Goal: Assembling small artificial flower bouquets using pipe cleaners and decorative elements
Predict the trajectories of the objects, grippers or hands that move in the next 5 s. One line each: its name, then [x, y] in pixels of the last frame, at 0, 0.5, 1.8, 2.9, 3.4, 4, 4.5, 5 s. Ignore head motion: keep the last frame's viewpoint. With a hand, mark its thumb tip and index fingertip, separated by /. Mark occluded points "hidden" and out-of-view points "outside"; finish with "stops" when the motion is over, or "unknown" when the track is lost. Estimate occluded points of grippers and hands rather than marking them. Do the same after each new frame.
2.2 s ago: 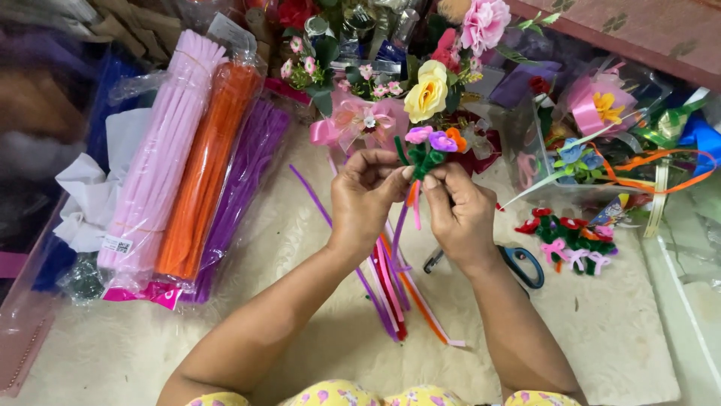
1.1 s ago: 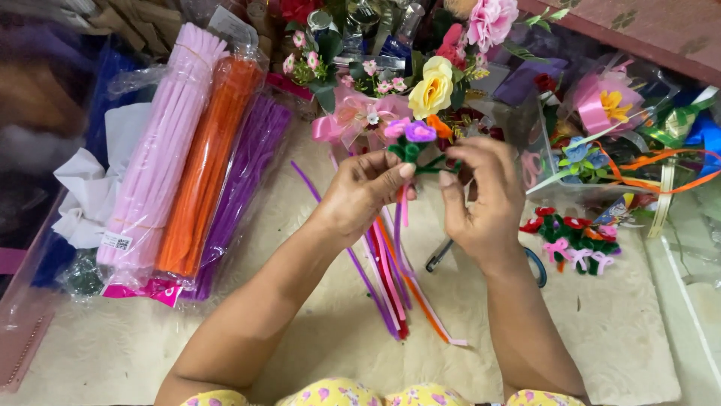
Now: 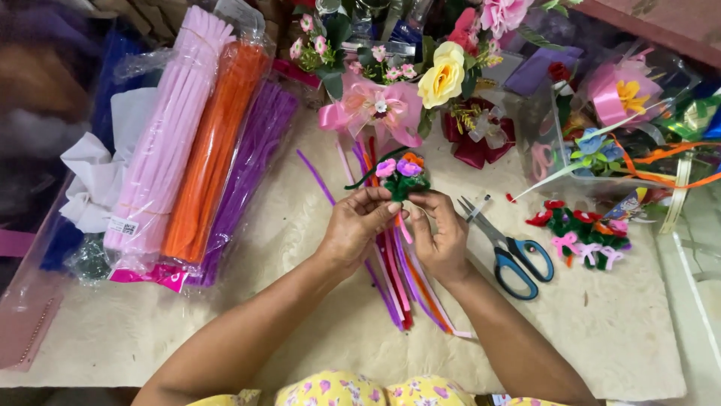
small pipe cleaner flower bouquet: [402, 180] [407, 184] [411, 184] [405, 195] [402, 205] [406, 205] stops
left hand: [398, 204]/[390, 195] [401, 205]/[395, 193] [404, 210]/[406, 202] [396, 214]/[390, 205] [381, 226]/[376, 218] [394, 227]/[383, 221] [399, 217]/[391, 211] [399, 219]/[391, 214]
right hand: [416, 210]/[409, 197] [407, 218]/[402, 207] [413, 206]/[408, 218] [398, 221]/[400, 223] [410, 213]/[406, 208] [417, 207]/[414, 189] [426, 199]/[427, 191] [417, 206]/[415, 200]

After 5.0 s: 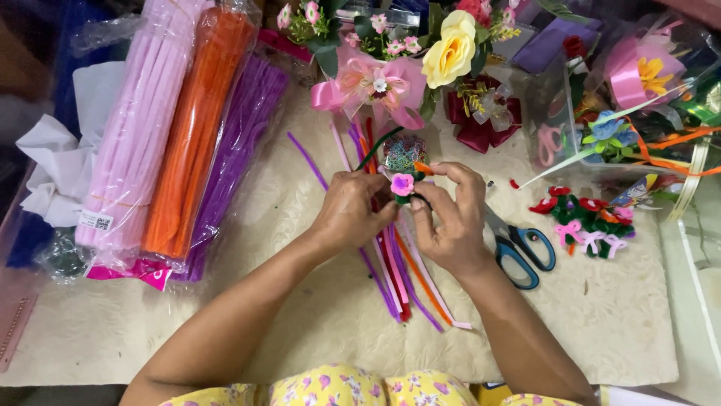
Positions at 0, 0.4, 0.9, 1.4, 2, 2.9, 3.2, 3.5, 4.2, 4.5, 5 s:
small pipe cleaner flower bouquet: [408, 188] [404, 195] [415, 196] [418, 199] [418, 199] [410, 185] [407, 181] [403, 176] [397, 167] [397, 167] [404, 173]
left hand: [397, 208]/[388, 203] [392, 220]/[380, 213] [398, 220]/[385, 215] [399, 223]/[390, 221] [397, 220]/[388, 217] [396, 203]/[384, 201] [396, 196]/[384, 194] [395, 190]/[386, 190] [397, 186]/[396, 181] [402, 187]/[404, 176] [406, 197]/[405, 187]
right hand: [418, 196]/[415, 190] [411, 202]/[396, 199] [407, 202]/[417, 179] [417, 199]/[422, 188] [417, 198]/[422, 184] [431, 183]/[424, 185] [438, 185]/[425, 193] [431, 188]/[424, 193] [443, 178]/[422, 171] [421, 188]/[408, 185] [412, 197]/[402, 203]

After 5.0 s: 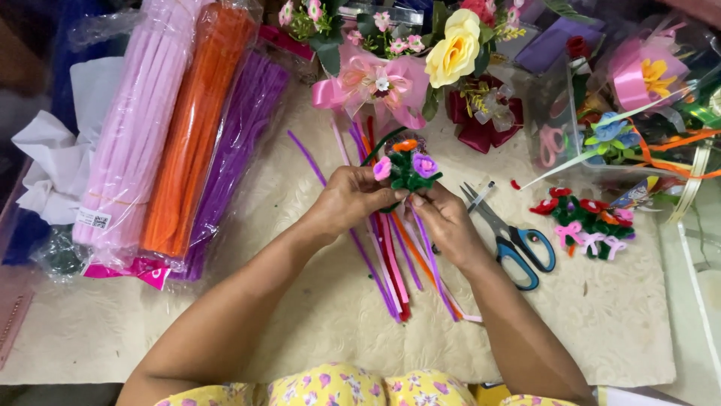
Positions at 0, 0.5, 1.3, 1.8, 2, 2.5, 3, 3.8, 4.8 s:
left hand: [407, 197]/[407, 187] [407, 192]/[407, 186] [390, 198]/[394, 189] [400, 193]/[400, 184] [404, 188]/[402, 181] [404, 191]/[410, 185] [409, 200]/[410, 192] [404, 198]/[410, 192] [401, 189]/[402, 184]
right hand: [413, 197]/[403, 203] [417, 194]/[419, 193] [404, 199]/[402, 197] [399, 215]/[406, 199] [395, 217]/[407, 196] [419, 198]/[417, 197] [414, 193]/[413, 198] [421, 184]/[418, 190] [414, 185]/[414, 185]

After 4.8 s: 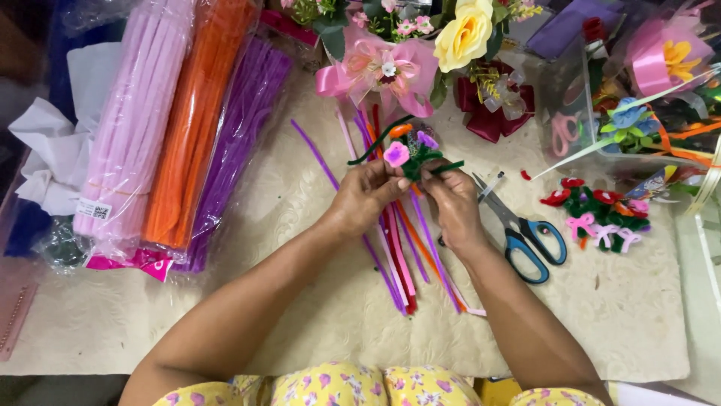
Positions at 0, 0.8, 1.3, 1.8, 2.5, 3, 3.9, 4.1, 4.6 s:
small pipe cleaner flower bouquet: [413, 159] [416, 162] [415, 171] [413, 173] [405, 180] [395, 216] [399, 205] [400, 206] [404, 210]
left hand: [408, 180]/[409, 175] [404, 180]/[399, 173] [414, 181]/[412, 176] [413, 188]/[414, 165] [403, 167]/[422, 167] [412, 195]/[424, 186] [407, 191]/[407, 182] [408, 193]/[407, 184] [418, 194]/[414, 185]
right hand: [422, 176]/[421, 176] [420, 185]/[413, 182] [420, 181]/[420, 190] [424, 184]/[422, 182] [434, 187]/[428, 184] [429, 199]/[421, 201] [421, 199]/[417, 194] [420, 199]/[413, 197] [420, 191]/[420, 192]

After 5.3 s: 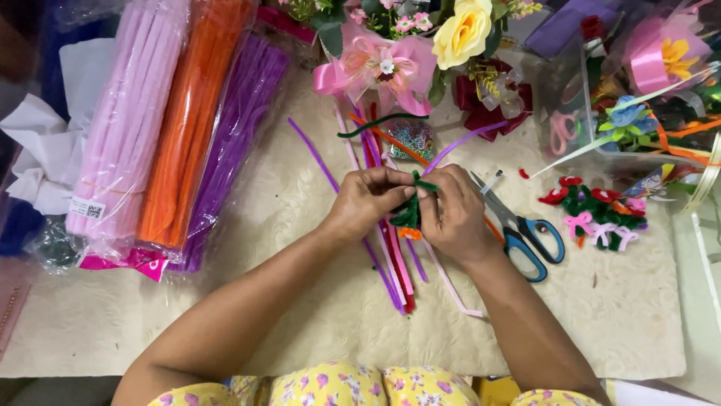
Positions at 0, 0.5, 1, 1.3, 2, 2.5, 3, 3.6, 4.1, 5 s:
left hand: [412, 195]/[414, 183] [421, 192]/[421, 179] [421, 199]/[416, 192] [412, 198]/[412, 193] [412, 187]/[415, 183] [409, 179]/[407, 180] [409, 178]/[407, 172] [410, 190]/[408, 169] [417, 198]/[417, 190] [408, 203]/[411, 193]
right hand: [423, 185]/[419, 184] [421, 188]/[416, 173] [421, 195]/[411, 192] [420, 194]/[415, 189] [430, 184]/[424, 184] [430, 187]/[427, 189] [428, 178]/[427, 185] [420, 184]/[422, 192] [422, 184]/[418, 188] [450, 192]/[439, 189]

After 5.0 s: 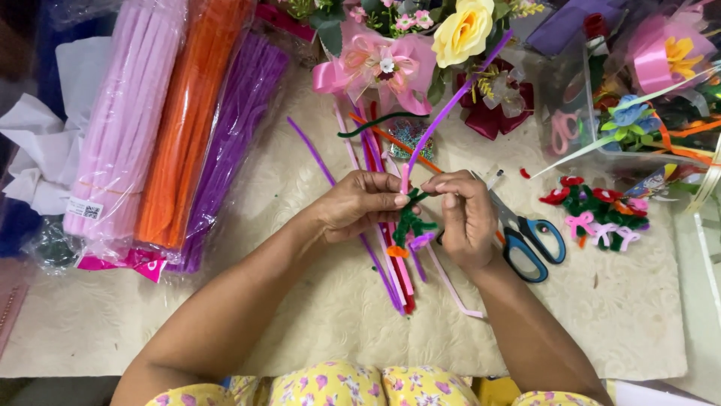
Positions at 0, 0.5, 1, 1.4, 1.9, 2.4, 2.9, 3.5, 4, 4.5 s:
small pipe cleaner flower bouquet: [410, 214] [414, 213] [428, 220] [422, 205] [422, 198] [414, 194] [419, 203] stops
left hand: [409, 203]/[412, 193] [410, 204]/[411, 193] [421, 213]/[423, 204] [412, 186]/[411, 186] [415, 190]/[412, 182] [412, 186]/[406, 182] [412, 188]/[407, 180] [414, 195]/[406, 196] [422, 199]/[417, 179] [424, 196]/[418, 183]
right hand: [451, 192]/[439, 189] [422, 189]/[420, 186] [424, 194]/[423, 190] [425, 189]/[427, 186] [423, 186]/[423, 185] [414, 189]/[410, 185] [422, 184]/[414, 191] [421, 182]/[416, 189] [439, 183]/[434, 188] [432, 183]/[426, 188]

